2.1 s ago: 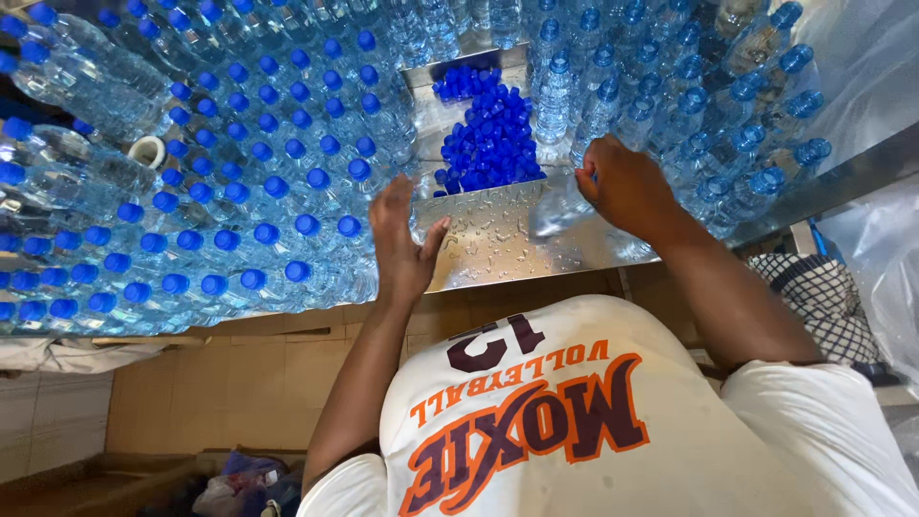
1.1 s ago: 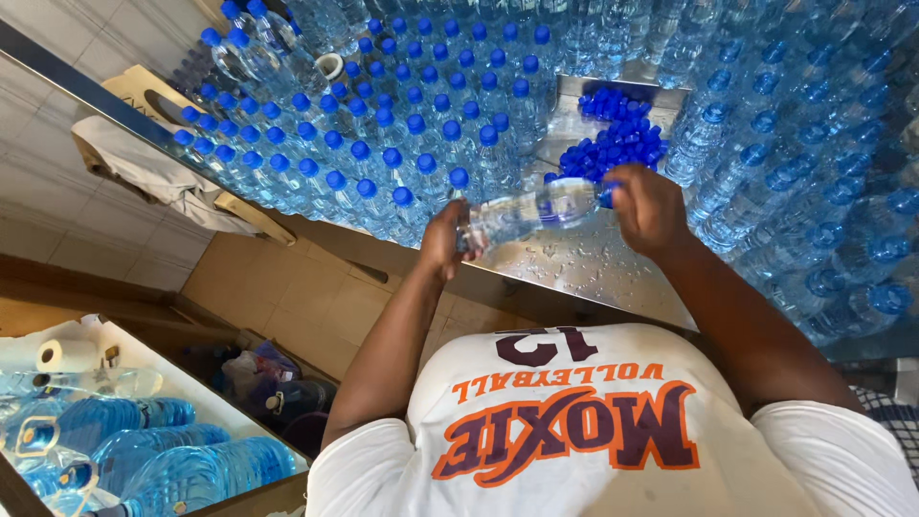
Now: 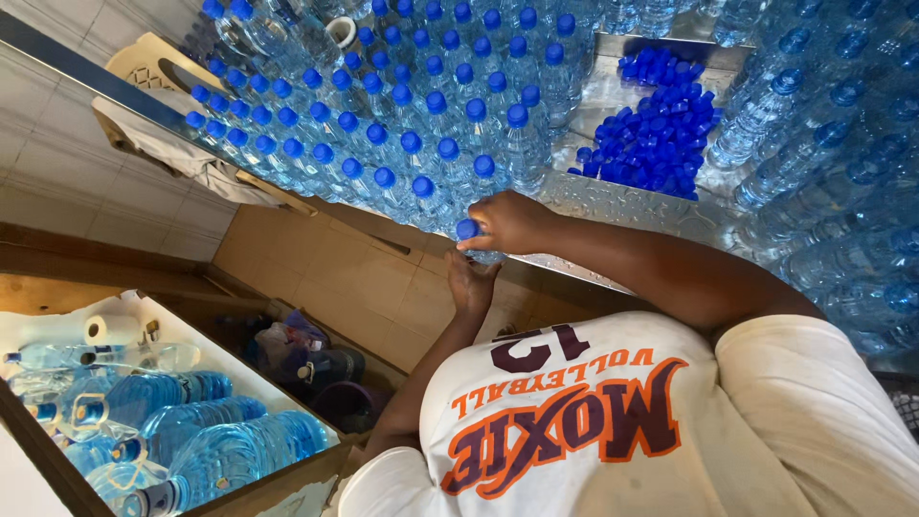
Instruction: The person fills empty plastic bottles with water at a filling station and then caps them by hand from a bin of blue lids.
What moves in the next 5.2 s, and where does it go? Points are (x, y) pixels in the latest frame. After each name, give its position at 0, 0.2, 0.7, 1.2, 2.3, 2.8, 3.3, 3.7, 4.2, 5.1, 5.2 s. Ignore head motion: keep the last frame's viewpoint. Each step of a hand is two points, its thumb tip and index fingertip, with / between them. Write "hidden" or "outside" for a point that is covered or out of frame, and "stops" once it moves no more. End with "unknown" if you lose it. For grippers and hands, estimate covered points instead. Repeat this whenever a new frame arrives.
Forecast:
clear plastic water bottle: (481, 244) (479, 230) (475, 222) stops
clear plastic water bottle: hidden hidden hidden hidden (722, 129) (579, 77) (556, 105) (551, 77) (632, 44) (606, 37) (606, 37)
left hand: (503, 264)/(471, 254) (503, 251)/(465, 243) (482, 246)/(450, 233) (527, 167)/(524, 138) (527, 117)/(521, 88) (518, 59)/(520, 31) (486, 68)/(491, 78) (499, 62)/(492, 48) (555, 131)/(541, 53) (525, 140)/(506, 76) (525, 140)/(508, 77)
right hand: (462, 247)/(490, 230) (512, 237)/(522, 232) (626, 202)/(658, 173) (569, 182)/(569, 185) (740, 96)/(761, 96) (683, 50)/(668, 47) (665, 91)/(638, 86) (684, 31)/(662, 58) (618, 65)/(657, 37) (595, 74)/(628, 47) (600, 106)/(618, 85)

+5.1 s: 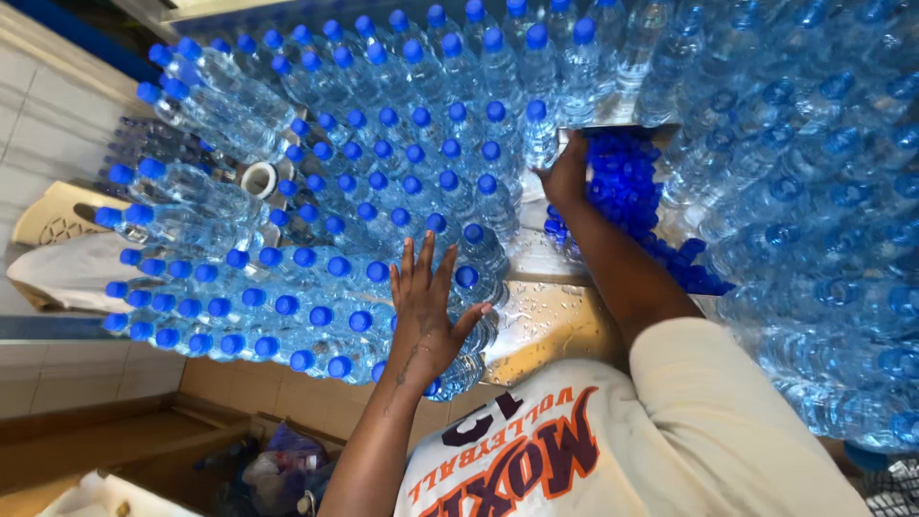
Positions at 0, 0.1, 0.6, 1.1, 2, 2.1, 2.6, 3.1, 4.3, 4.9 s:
clear plastic water bottle: hidden hidden hidden (660, 99) (535, 278) (531, 283) (496, 269) (513, 273) (533, 181) (533, 181)
left hand: (492, 310)/(455, 248) (493, 311)/(458, 249) (506, 312)/(475, 248) (491, 308)/(456, 248) (460, 294)/(463, 283) (438, 272)/(450, 267) (407, 260)/(418, 248) (421, 267)/(431, 258) (513, 321)/(481, 252) (511, 317)/(478, 246)
right hand: (537, 169)/(563, 140) (549, 194)/(561, 173) (641, 92)/(672, 66) (662, 64)/(681, 34) (633, 222)/(605, 201) (637, 260)/(616, 215) (601, 261)/(581, 240) (624, 258)/(612, 251) (563, 181)/(562, 172) (615, 74)/(626, 79)

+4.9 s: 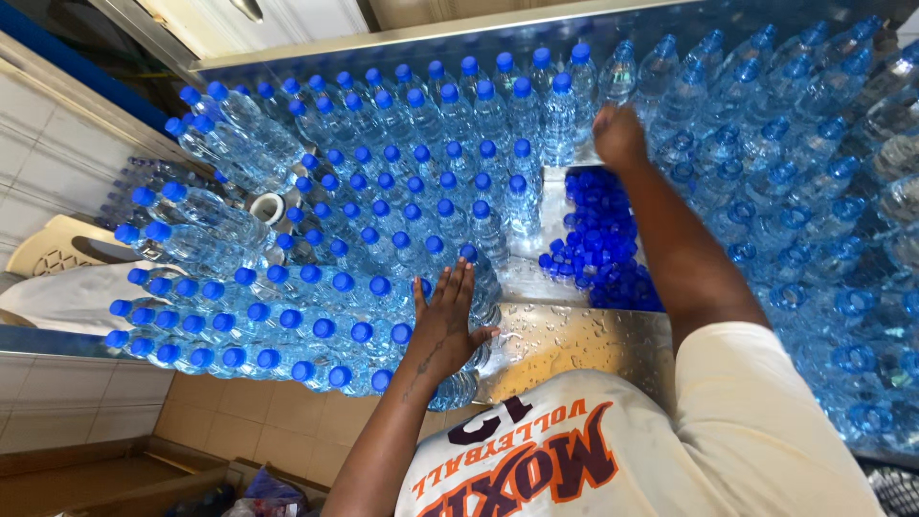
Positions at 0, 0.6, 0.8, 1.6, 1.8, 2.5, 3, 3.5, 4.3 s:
clear plastic water bottle: (615, 83) (614, 112) (618, 120) (548, 309) (565, 331) (565, 341) (561, 338) (569, 334) (576, 339)
left hand: (501, 332)/(471, 266) (494, 334)/(470, 271) (501, 312)/(469, 250) (581, 343)/(553, 292) (588, 365)/(570, 312) (593, 367)/(578, 326) (583, 361)/(570, 323) (607, 371)/(576, 320) (610, 371)/(585, 322)
right hand: (591, 123)/(600, 127) (612, 75)/(624, 59) (621, 71)/(632, 66) (534, 301)/(543, 291) (559, 319)/(565, 314) (538, 323)/(529, 329) (531, 326)/(524, 335) (536, 312)/(529, 317) (542, 313)/(536, 324)

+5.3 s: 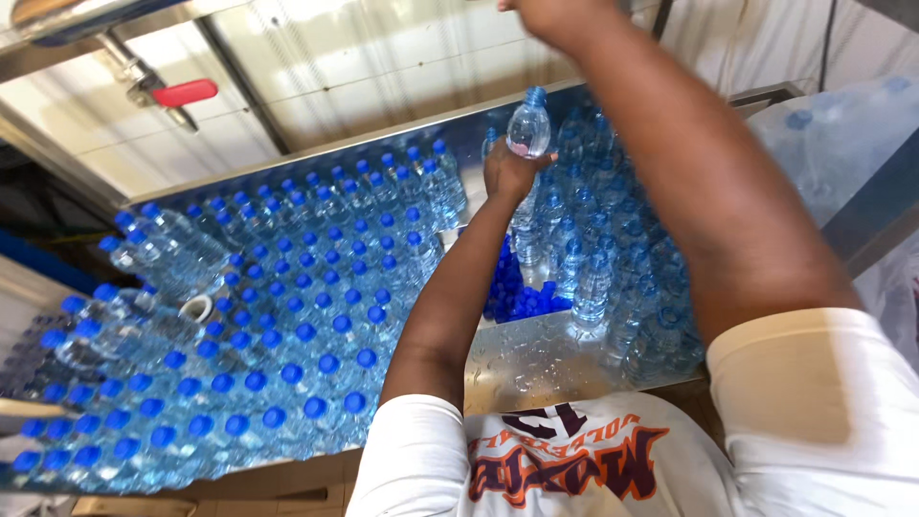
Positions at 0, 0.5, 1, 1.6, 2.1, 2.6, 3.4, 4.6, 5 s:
clear plastic water bottle: (526, 139) (539, 105) (510, 147) (499, 333) (485, 313) (468, 327) (438, 331) (424, 290) (422, 270)
left hand: (556, 152)/(513, 139) (571, 120)/(532, 105) (549, 175)/(508, 162) (519, 353)/(495, 321) (441, 318)/(439, 308) (447, 368)/(436, 344) (384, 314)/(394, 318) (420, 341)/(389, 301) (425, 327)/(392, 291)

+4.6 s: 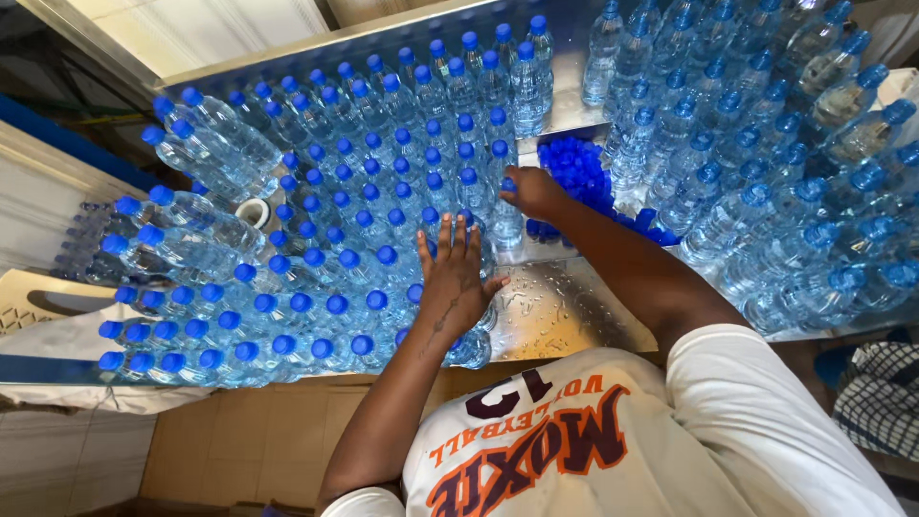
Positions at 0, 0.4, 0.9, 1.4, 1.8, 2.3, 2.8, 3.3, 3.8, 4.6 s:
clear plastic water bottle: (505, 215) (502, 186) stops
clear plastic water bottle: hidden hidden hidden hidden (618, 135) (612, 138) (511, 181) (496, 202) (493, 214) (498, 226)
left hand: (510, 279)/(474, 229) (513, 262)/(474, 217) (518, 243)/(483, 200) (513, 248)/(478, 200) (520, 251)/(492, 200) (505, 241)/(476, 192) (459, 179)/(451, 174) (446, 221)/(445, 211) (451, 225)/(436, 211) (488, 257)/(462, 218)
right hand: (495, 190)/(504, 175) (509, 218)/(520, 189) (520, 228)/(520, 216) (570, 223)/(579, 215) (625, 109)/(634, 97) (615, 121)/(626, 106) (592, 136)/(571, 135) (572, 119)/(542, 119) (557, 150)/(542, 159) (475, 225)/(482, 204)

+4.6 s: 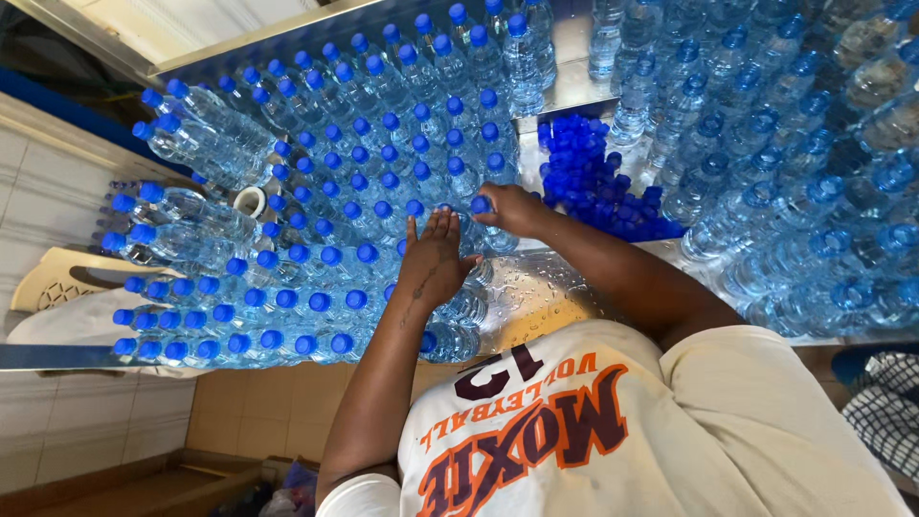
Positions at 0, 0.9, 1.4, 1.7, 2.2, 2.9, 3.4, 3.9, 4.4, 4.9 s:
clear plastic water bottle: hidden (628, 97) (608, 115) (493, 214) (470, 271) (469, 280) (520, 245) (490, 257) stops
left hand: (482, 259)/(457, 216) (483, 240)/(468, 196) (450, 233)/(444, 204) (397, 204)/(427, 194) (389, 245)/(410, 240) (424, 313)/(395, 284) (479, 283)/(464, 240) (493, 283)/(467, 218) (507, 272)/(478, 204) (495, 285)/(471, 224)
right hand: (474, 220)/(482, 197) (629, 46)/(652, 33) (630, 87)/(643, 84) (595, 138)/(573, 136) (560, 245)/(566, 222) (589, 174)/(561, 175) (499, 279)/(521, 241) (547, 229)/(545, 212) (540, 233)/(533, 227) (722, 171)/(747, 165)

